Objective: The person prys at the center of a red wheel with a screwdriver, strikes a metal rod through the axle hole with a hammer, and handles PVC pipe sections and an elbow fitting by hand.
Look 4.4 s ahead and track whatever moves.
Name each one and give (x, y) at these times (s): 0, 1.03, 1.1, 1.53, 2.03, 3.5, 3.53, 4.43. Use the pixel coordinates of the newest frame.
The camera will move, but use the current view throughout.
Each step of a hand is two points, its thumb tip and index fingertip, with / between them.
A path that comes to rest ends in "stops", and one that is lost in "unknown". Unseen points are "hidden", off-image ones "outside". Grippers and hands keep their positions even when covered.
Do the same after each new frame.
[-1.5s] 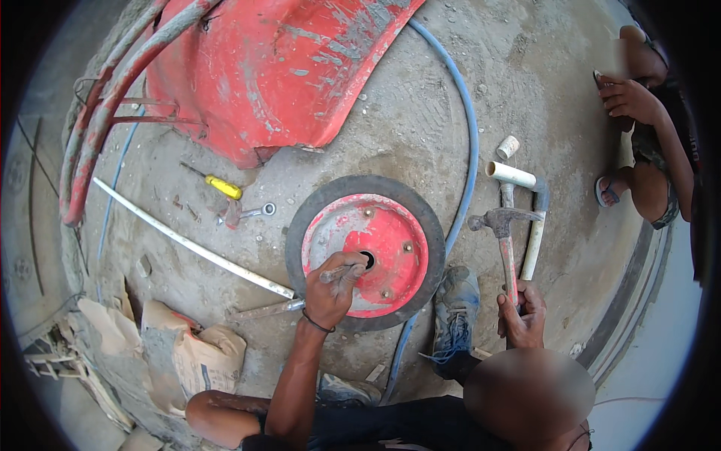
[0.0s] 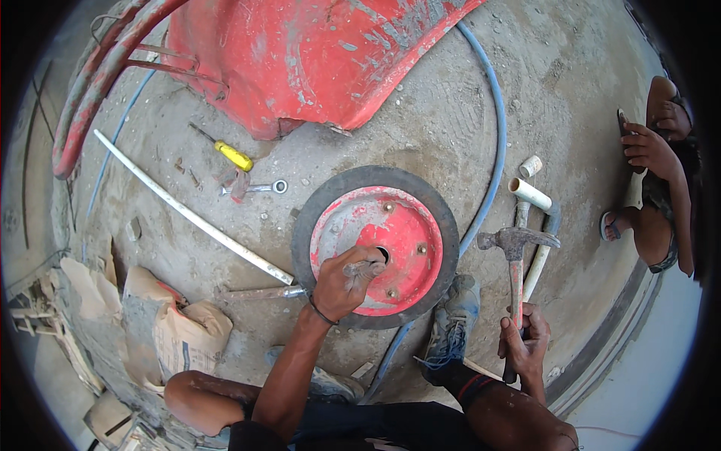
claw hammer: (516, 276) (504, 284) (498, 294) (526, 371) (624, 284) (535, 288) stops
thin metal punch rod: (363, 268) (380, 282) (383, 282) (392, 271) (291, 245) (360, 269) stops
left hand: (380, 266)/(379, 259) (387, 278)/(390, 269) (389, 279)/(393, 269) (401, 274)/(402, 257) (319, 250)/(325, 241) (380, 263)/(378, 259) stops
right hand: (504, 321)/(511, 312) (498, 325)/(507, 314) (494, 326)/(503, 311) (499, 369)/(506, 349) (582, 331)/(608, 286) (522, 329)/(532, 296) stops

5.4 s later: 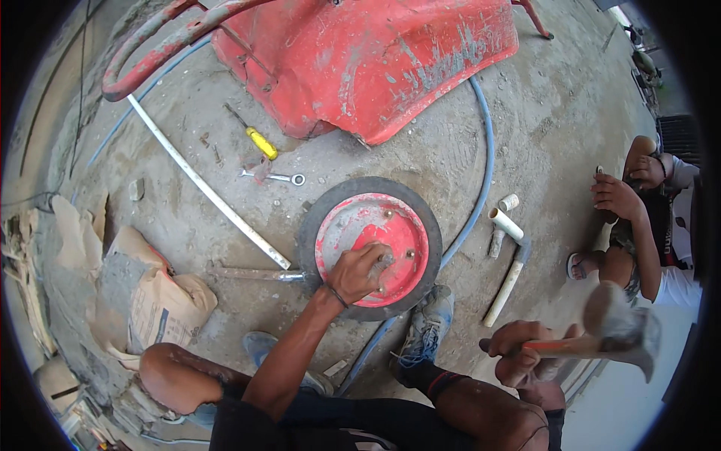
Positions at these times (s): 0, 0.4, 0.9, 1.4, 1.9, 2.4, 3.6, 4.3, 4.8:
red wheel with black tire: (371, 248) (371, 248) (371, 248) (371, 248) (365, 247) (333, 165) (320, 175) (333, 184) (383, 232)
claw hammer: (580, 344) (589, 316) (596, 309) (492, 308) (462, 336) (466, 326) stops
thin metal punch rod: (382, 262) (363, 260) (353, 245) (333, 305) (342, 324) (269, 111) (238, 137) (259, 164) (303, 228)
left hand: (382, 264)/(381, 250) (371, 263)/(370, 256) (363, 253)/(362, 244) (343, 315)/(336, 302) (358, 317)/(369, 297) (315, 139)/(305, 140) (277, 147)/(276, 155) (309, 179)/(300, 169) (323, 276)/(351, 219)
right hand: (496, 343)/(494, 313) (525, 350)/(557, 308) (537, 340)/(570, 291) (493, 324)/(495, 308) (458, 349)/(462, 339) (428, 284)/(428, 278) (440, 222)/(423, 218) (424, 259)/(429, 248) (432, 254)/(421, 249)

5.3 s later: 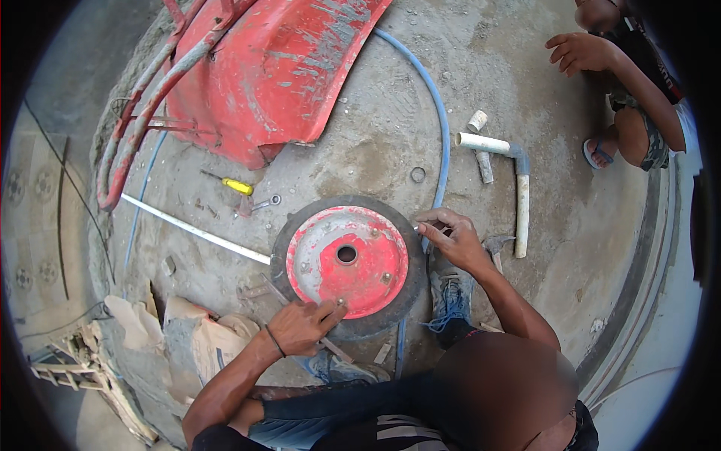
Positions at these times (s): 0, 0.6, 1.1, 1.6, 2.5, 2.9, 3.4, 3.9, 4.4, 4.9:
red wheel with black tire: (347, 265) (351, 264) (351, 263) (378, 203) (309, 189) (301, 191) (303, 192) (305, 191) (310, 186) (297, 203)
thin metal punch rod: (313, 327) (331, 335) (320, 318) (336, 213) (233, 191) (220, 193) (220, 196) (224, 199) (235, 185) (226, 234)
white PVC pipes with gray elbow: (519, 154) (519, 154) (519, 154) (519, 154) (521, 150) (519, 160) (486, 156) (412, 175) (407, 182) (518, 190)
left hand: (315, 339)/(345, 305) (324, 336)/(348, 306) (323, 340)/(352, 303) (342, 255)/(354, 197) (267, 182)/(260, 175) (255, 184)/(253, 182) (253, 184)/(252, 183) (263, 186)/(260, 183) (277, 177)/(270, 168) (240, 209)/(244, 207)
right hand: (419, 230)/(419, 223) (357, 267)/(359, 265) (354, 260)/(358, 252) (475, 175)/(453, 160) (506, 165)/(507, 138) (508, 173)/(511, 148) (457, 163)/(458, 149) (388, 186)/(399, 163) (382, 188)/(392, 171) (498, 188)/(500, 186)

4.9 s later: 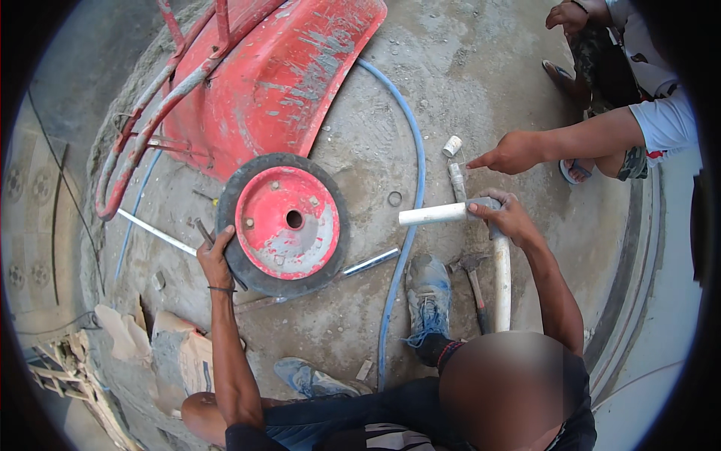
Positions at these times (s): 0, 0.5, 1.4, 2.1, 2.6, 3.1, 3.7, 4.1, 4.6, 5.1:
red wheel with black tire: (283, 224) (283, 231) (295, 232) stops
thin metal punch rod: (216, 250) (218, 249) (310, 248) (335, 272) (295, 301) (256, 321) (249, 319) (224, 323) (313, 278) (392, 295)
chrome metal tube: (349, 271) (349, 271) (349, 271) (349, 271) (349, 271) (303, 317) (275, 344) (258, 296) (606, 382) (449, 383)
white PVC pipes with gray elbow: (490, 209) (484, 241) stops
small metal ring: (394, 198) (394, 198) (400, 245) (375, 262) (313, 276) (266, 292) (258, 289) (229, 299) (334, 259) (407, 312)
left hand: (230, 227)/(234, 226) (229, 241)/(235, 245) (329, 240)/(325, 232) (361, 265)/(374, 245) (308, 276)/(314, 266) (265, 303)/(261, 279) (251, 298)/(257, 286) (219, 312)/(231, 288) (324, 261)/(342, 247) (404, 308)/(402, 300)
right hand: (470, 207)/(474, 206) (429, 211)/(431, 200) (418, 247)/(410, 241) (394, 243)/(393, 253) (386, 268)/(382, 258) (387, 310)/(374, 297) (362, 360)/(321, 312) (297, 304)/(295, 278) unknown

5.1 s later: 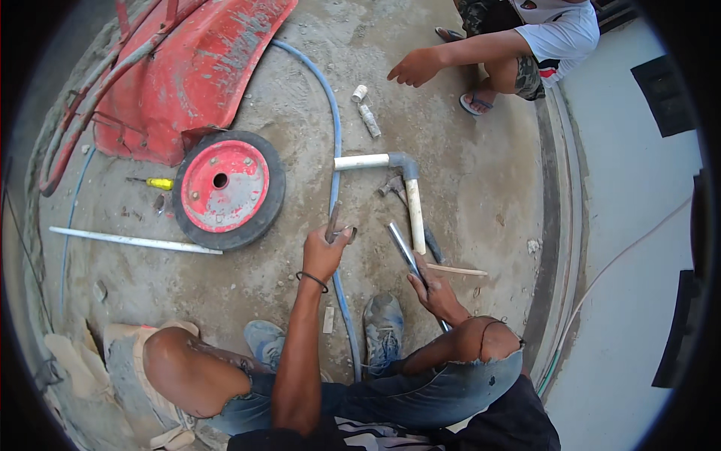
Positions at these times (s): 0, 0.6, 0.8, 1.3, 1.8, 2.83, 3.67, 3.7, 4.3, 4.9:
thin metal punch rod: (332, 223) (372, 236) (372, 231) (373, 230) (375, 229) hidden hidden hidden (369, 284) (369, 284)
chrome metal tube: (421, 276) (415, 270) (412, 266) (409, 265) (403, 255) (399, 262) (417, 274) (412, 272) (431, 265) (512, 274)
small metal ring: (351, 235) hidden hidden hidden hidden (354, 225) (361, 228) (356, 227) (405, 238) (477, 253)
left hand: (348, 231)/(342, 228) (360, 235)/(355, 233) (358, 231)/(353, 227) (352, 235)/(354, 222) (348, 234)/(357, 219) (373, 248)/(357, 253) (373, 235)/(348, 226) (368, 234)/(346, 222) (387, 219)/(374, 218) (477, 265)/(457, 223)
right hand: (411, 278)/(415, 251) (391, 279)/(393, 255) (387, 278)/(389, 254) (383, 273)/(385, 249) (383, 268)/(379, 244) (374, 265)/(374, 247) (401, 232)/(414, 216) (396, 243)/(408, 225) (401, 288)/(408, 277) (443, 312)/(452, 297)

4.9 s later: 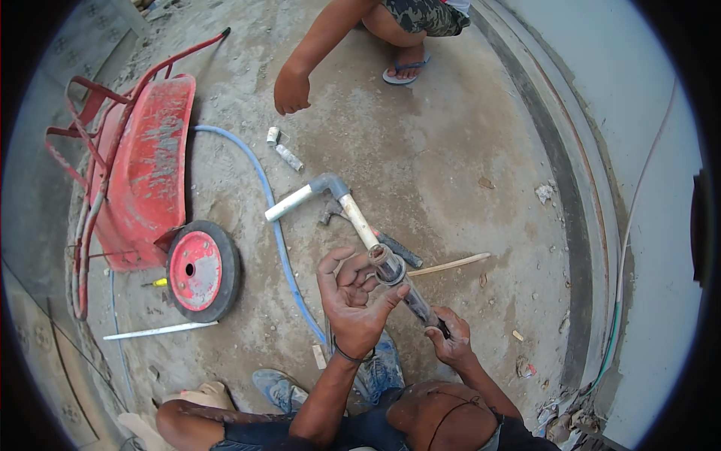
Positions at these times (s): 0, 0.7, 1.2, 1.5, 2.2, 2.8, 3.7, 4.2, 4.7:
chrome metal tube: (415, 299) (354, 314) (363, 312) (368, 309) (396, 300) (406, 310) (405, 308) (393, 291) (392, 296)
small metal ring: (391, 271) (300, 285) (312, 287) (320, 285) (279, 264) (337, 250) (349, 253) (348, 251) hidden
left hand: (397, 286)/(345, 248) (281, 301)/(296, 252) (313, 306)/(288, 240) (315, 303)/(311, 253) (250, 255)/(278, 268) (354, 255)/(341, 260) (354, 243)/(335, 252) (353, 243)/(341, 252) (360, 246)/(342, 249)
right hand: (418, 331)/(426, 311) (379, 334)/(382, 321) (383, 336)/(392, 314) (386, 332)/(388, 307) (413, 329)/(413, 309) (414, 327)/(416, 310) (414, 325)/(414, 306) (402, 310)/(397, 288) (397, 310)/(393, 287)

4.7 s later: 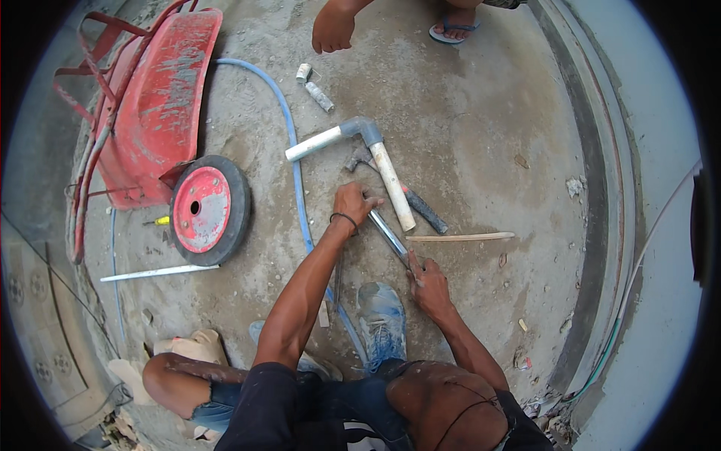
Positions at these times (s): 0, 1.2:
left hand: (384, 201)/(364, 201) (415, 256)/(391, 252)
right hand: (410, 275)/(410, 250) (396, 193)/(409, 179)

